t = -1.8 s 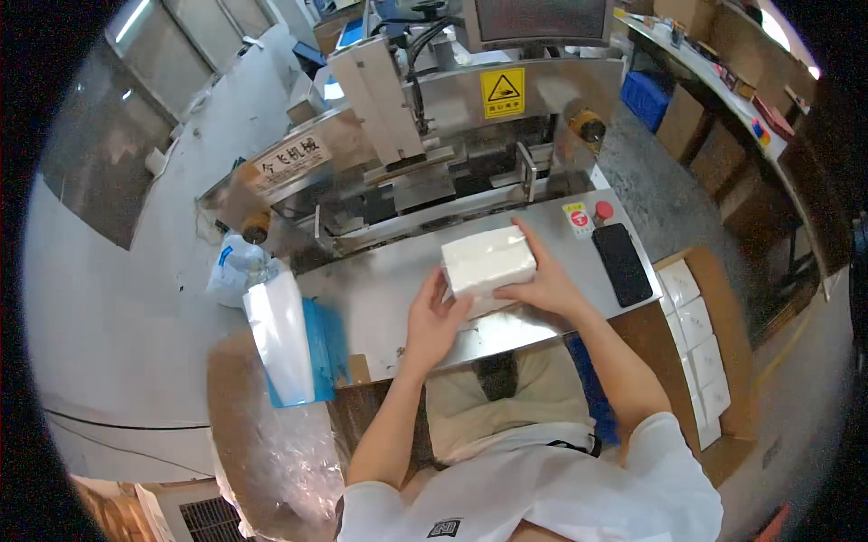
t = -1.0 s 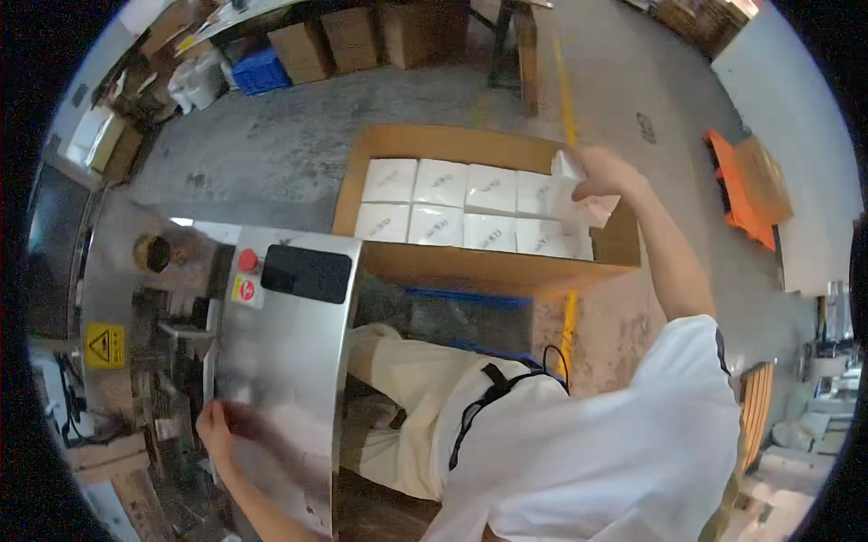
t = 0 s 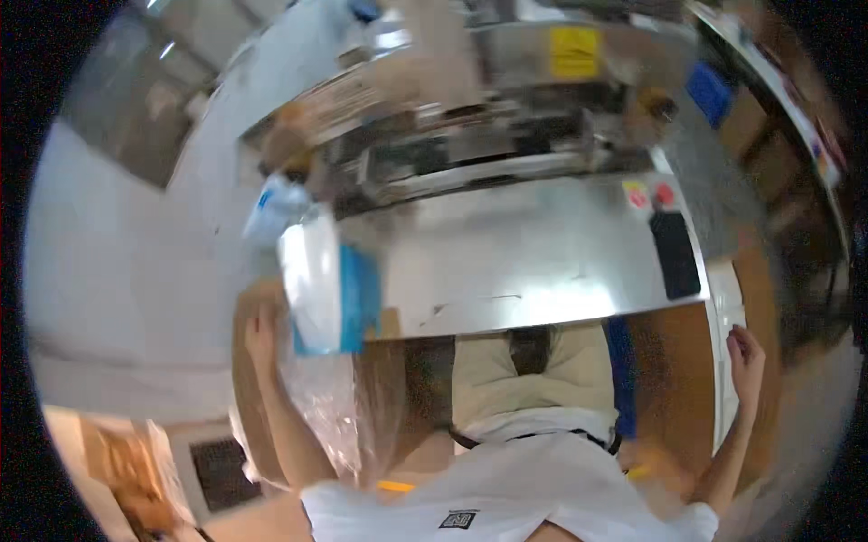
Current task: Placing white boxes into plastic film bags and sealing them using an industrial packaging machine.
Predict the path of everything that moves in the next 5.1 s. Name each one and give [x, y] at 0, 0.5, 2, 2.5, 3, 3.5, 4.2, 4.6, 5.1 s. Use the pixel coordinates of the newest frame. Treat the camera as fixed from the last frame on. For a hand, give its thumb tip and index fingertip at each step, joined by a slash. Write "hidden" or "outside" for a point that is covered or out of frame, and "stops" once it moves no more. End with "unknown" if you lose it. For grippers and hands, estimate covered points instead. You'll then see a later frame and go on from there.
clear plastic bag: hidden [318, 280] [518, 331] [496, 282] [468, 205] [489, 195] [490, 187] [494, 195] hidden
left hand: [259, 312]/[256, 306] [278, 265]/[276, 264] [487, 321]/[482, 319] [463, 241]/[459, 241] [457, 155]/[452, 151] [520, 271]/[489, 243] [513, 268]/[472, 239] [505, 266]/[455, 241] [497, 262]/[451, 238]
right hand: [727, 336]/[729, 324] [668, 285]/[671, 261] [566, 325]/[566, 317] [541, 245]/[543, 243] [494, 163]/[498, 155] [499, 164]/[498, 139] [500, 148]/[505, 133] [511, 156]/[508, 137] [593, 236]/[599, 197]

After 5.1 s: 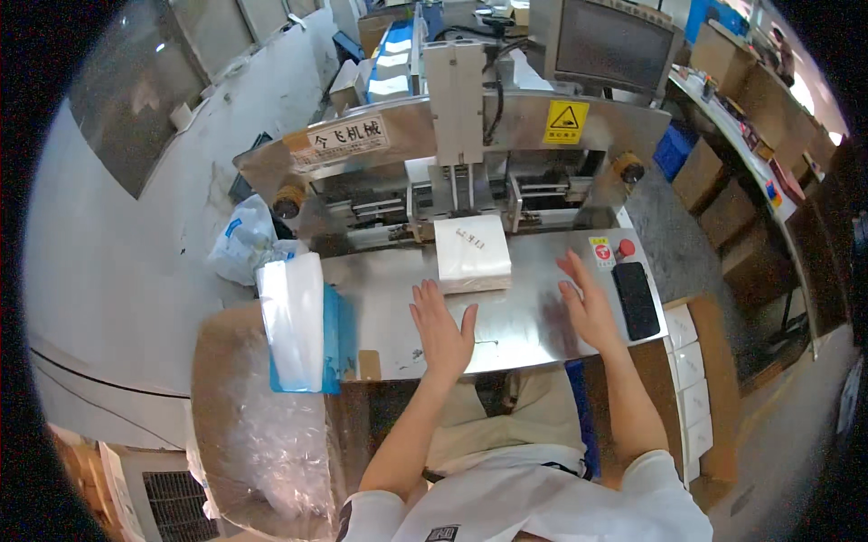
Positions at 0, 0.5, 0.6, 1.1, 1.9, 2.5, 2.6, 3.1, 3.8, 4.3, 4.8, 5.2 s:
white tissue pack: [472, 252] [473, 252] [472, 253] [500, 293] [726, 451] [697, 463] [706, 455] hidden hidden hidden hidden hidden
clear plastic bag: hidden hidden hidden hidden hidden hidden hidden hidden hidden [291, 318] [462, 360] [494, 372]
left hand: [478, 309]/[436, 284] [441, 247]/[435, 248] [443, 246]/[451, 250] [475, 331]/[466, 301] [455, 222]/[453, 218] [281, 296]/[278, 286] [236, 339]/[236, 331] [328, 309]/[314, 293] [387, 296]/[388, 287] [254, 291]/[254, 289] [448, 349]/[452, 340] [476, 349]/[471, 333]
right hand: [568, 287]/[575, 252] [501, 245]/[507, 235] [496, 247]/[499, 234] [514, 325]/[532, 261] [728, 452]/[742, 438] [685, 462]/[685, 466] [695, 441]/[696, 440] [672, 350]/[675, 335] [721, 432]/[734, 421] [612, 340]/[618, 303] [486, 341]/[483, 328] [518, 361]/[524, 352]

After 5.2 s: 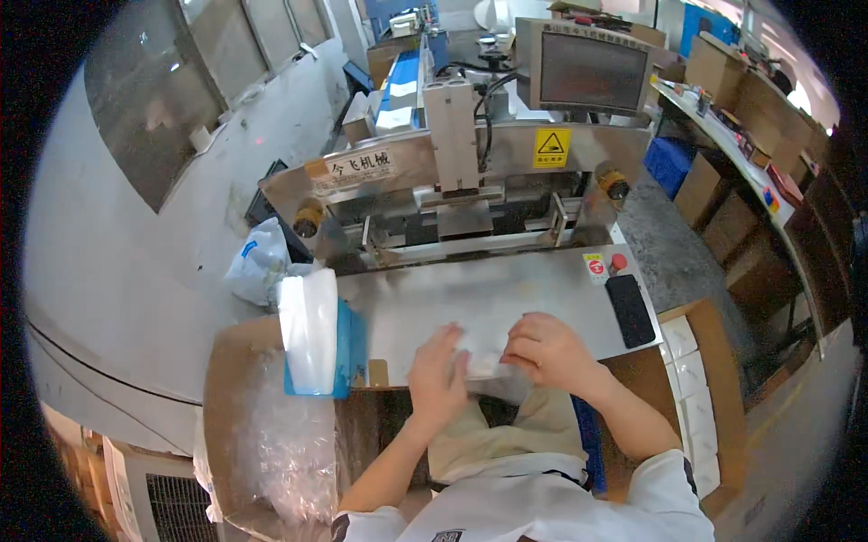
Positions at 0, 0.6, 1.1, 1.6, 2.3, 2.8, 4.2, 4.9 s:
white tissue pack: hidden hidden hidden hidden hidden hidden [488, 280] [633, 295]
clear plastic bag: [491, 373] [493, 376] [474, 277] [466, 263] [472, 259] [474, 261] hidden hidden
left hand: [475, 352]/[470, 337] [460, 366]/[456, 368] [460, 234]/[455, 238] [488, 296]/[469, 275] [497, 323]/[467, 301] [489, 320]/[451, 296] [457, 280]/[458, 285] [491, 260]/[479, 264]
right hand: [513, 362]/[518, 353] [533, 366]/[536, 362] [508, 231]/[510, 230] [480, 242]/[481, 222] [479, 229]/[482, 211] [482, 221]/[488, 213] [499, 274]/[512, 257] [655, 279]/[657, 271]

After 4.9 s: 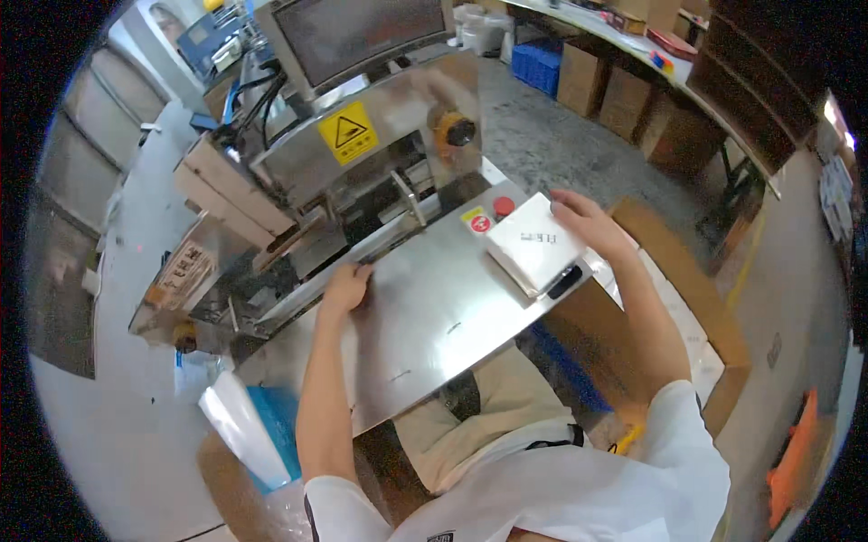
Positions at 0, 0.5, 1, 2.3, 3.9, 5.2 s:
clear plastic bag: hidden hidden [247, 424] [417, 406] [347, 286] [355, 278]
left hand: [372, 268]/[365, 275] [225, 482]/[220, 475] [216, 415]/[215, 418] [401, 400]/[396, 387] [393, 323]/[360, 307] [397, 338]/[349, 331]
right hand: [558, 210]/[559, 196] [626, 236]/[624, 210] [565, 251]/[555, 211] [434, 381]/[431, 376] [349, 265]/[347, 239] [332, 238]/[339, 229]

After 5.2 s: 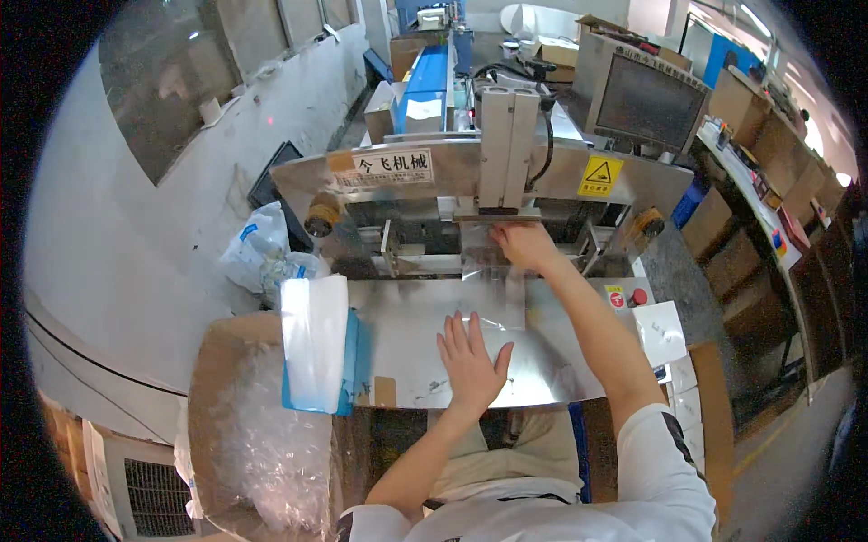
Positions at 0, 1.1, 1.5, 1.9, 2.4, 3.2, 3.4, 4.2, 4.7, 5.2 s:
white tissue pack: hidden [497, 289] [514, 303] [590, 333] stops
clear plastic bag: hidden hidden hidden hidden hidden [317, 339] [306, 335] [496, 429] [505, 406] [495, 390]
left hand: [512, 347]/[478, 318] [481, 316]/[448, 301] [502, 308]/[496, 306] [539, 319]/[522, 308] [513, 282]/[508, 281] [292, 313]/[279, 309] [278, 303]/[273, 304] [485, 393]/[477, 383] [495, 402]/[491, 395] [460, 382]/[456, 379]
right hand: [497, 236]/[502, 232] [539, 298]/[549, 279] [542, 297]/[543, 278] [609, 350]/[622, 306] [600, 378]/[599, 341] [551, 374]/[543, 344] [561, 384]/[557, 355] [535, 389]/[544, 380] [536, 406]/[538, 396] [554, 380]/[553, 376]

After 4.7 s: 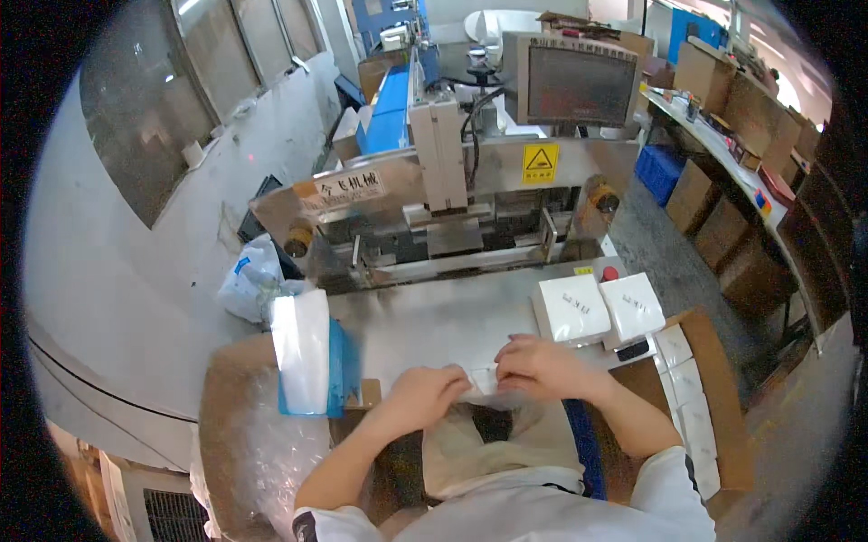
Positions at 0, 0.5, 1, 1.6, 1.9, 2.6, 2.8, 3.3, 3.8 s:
white tissue pack: hidden hidden hidden hidden hidden hidden [419, 275] [419, 275] [459, 288]
clear plastic bag: [484, 393] [472, 378] [465, 291] [466, 287] [467, 285] [467, 278] [467, 279] hidden hidden
left hand: [468, 387]/[465, 382] [432, 371]/[430, 369] [449, 249]/[444, 250] [496, 350]/[470, 324] [499, 350]/[471, 325] [493, 347]/[457, 320] [485, 342]/[441, 321] [480, 343]/[432, 322] [438, 287]/[418, 286]
right hand: [508, 387]/[509, 378] [523, 361]/[522, 357] [498, 247]/[503, 244] [466, 265]/[468, 241] [465, 258]/[468, 237] [468, 239]/[476, 235] [468, 238]/[477, 234] [504, 305]/[505, 266] [484, 279]/[504, 267]

